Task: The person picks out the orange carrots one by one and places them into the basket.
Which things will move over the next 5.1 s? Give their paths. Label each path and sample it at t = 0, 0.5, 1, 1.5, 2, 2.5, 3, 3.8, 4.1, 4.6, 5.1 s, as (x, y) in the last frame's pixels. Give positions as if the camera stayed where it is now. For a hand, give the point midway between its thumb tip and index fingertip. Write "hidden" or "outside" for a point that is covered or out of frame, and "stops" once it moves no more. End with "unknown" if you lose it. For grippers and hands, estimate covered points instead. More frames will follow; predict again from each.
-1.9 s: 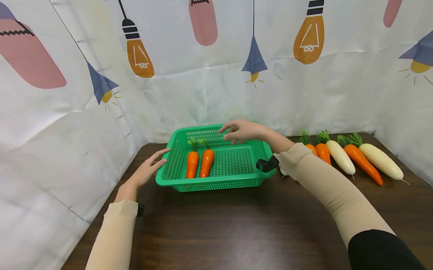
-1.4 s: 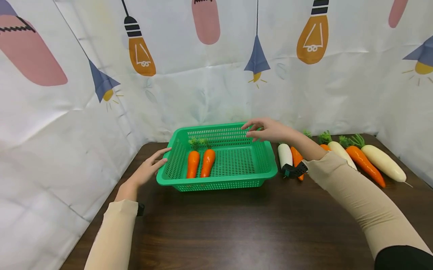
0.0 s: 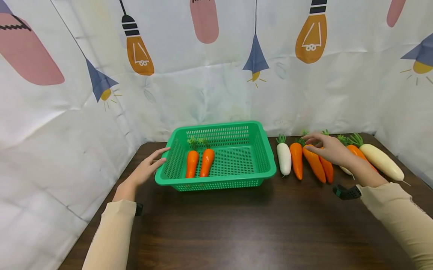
light orange carrot: (315, 164) (315, 164) (315, 164) (311, 162) (311, 162) (311, 162) (311, 162) (314, 159) (315, 157) (312, 153) (305, 150)
right hand: (300, 143) (307, 148) (306, 149) (303, 151) (303, 152) (301, 153) (301, 152) (304, 148) (305, 146) (301, 141) (292, 138)

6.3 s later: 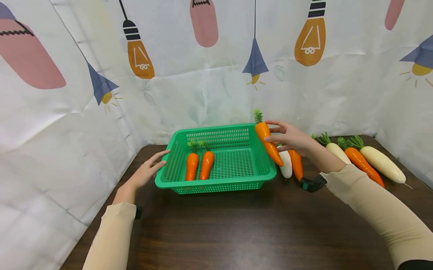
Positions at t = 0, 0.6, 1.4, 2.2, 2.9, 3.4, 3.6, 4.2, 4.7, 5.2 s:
light orange carrot: (269, 143) (249, 138) (235, 134) (224, 140) (222, 149) (225, 153) (226, 153) (225, 156) (218, 161) (218, 163)
right hand: (260, 129) (241, 126) (228, 122) (215, 128) (211, 138) (213, 143) (213, 143) (212, 147) (211, 152) (212, 154)

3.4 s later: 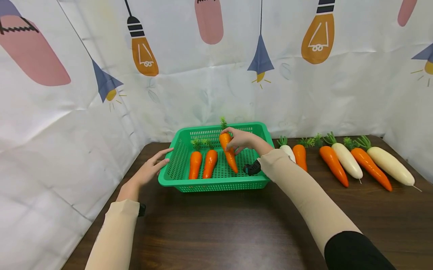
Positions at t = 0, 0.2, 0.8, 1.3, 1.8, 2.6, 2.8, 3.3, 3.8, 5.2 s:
light orange carrot: (229, 151) (230, 152) (229, 155) (221, 160) stops
left hand: (162, 155) (163, 155) (163, 155) (163, 154) (163, 154) (164, 154) (163, 155) (163, 151) (166, 145) (166, 146)
right hand: (216, 142) (217, 142) (216, 146) (215, 151) (215, 153) (218, 145) (220, 140) (246, 136) (275, 136) (336, 139)

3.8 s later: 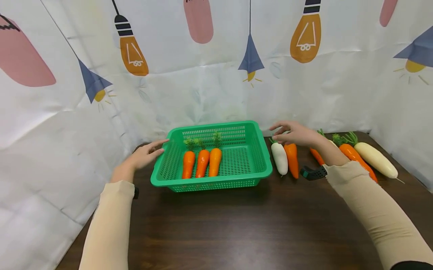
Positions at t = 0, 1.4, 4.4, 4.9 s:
deep orange carrot: (357, 158) (357, 158) (354, 152) (342, 144)
right hand: (266, 134) (325, 136) (350, 142) (341, 132)

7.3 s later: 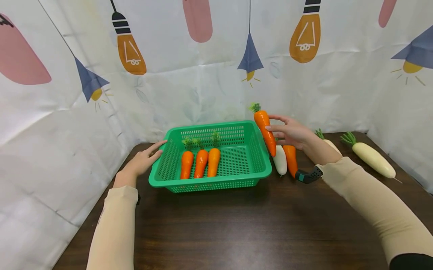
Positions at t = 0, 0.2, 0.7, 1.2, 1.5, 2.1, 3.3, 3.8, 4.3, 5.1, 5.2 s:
deep orange carrot: (266, 131) (259, 130) (244, 128) (236, 128) (230, 131) (226, 134) (226, 146) (227, 157) (226, 161) stops
right hand: (262, 121) (255, 119) (239, 119) (231, 120) (226, 121) (220, 123) (215, 136) (213, 150) (216, 156) (219, 151) (219, 150)

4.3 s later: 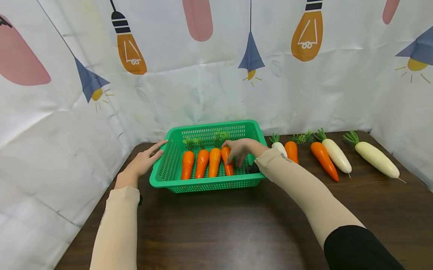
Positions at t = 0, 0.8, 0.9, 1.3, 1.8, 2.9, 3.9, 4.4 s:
right hand: (217, 156) (220, 151) (220, 150) (223, 140) (233, 134) (278, 134) (292, 147) (288, 149)

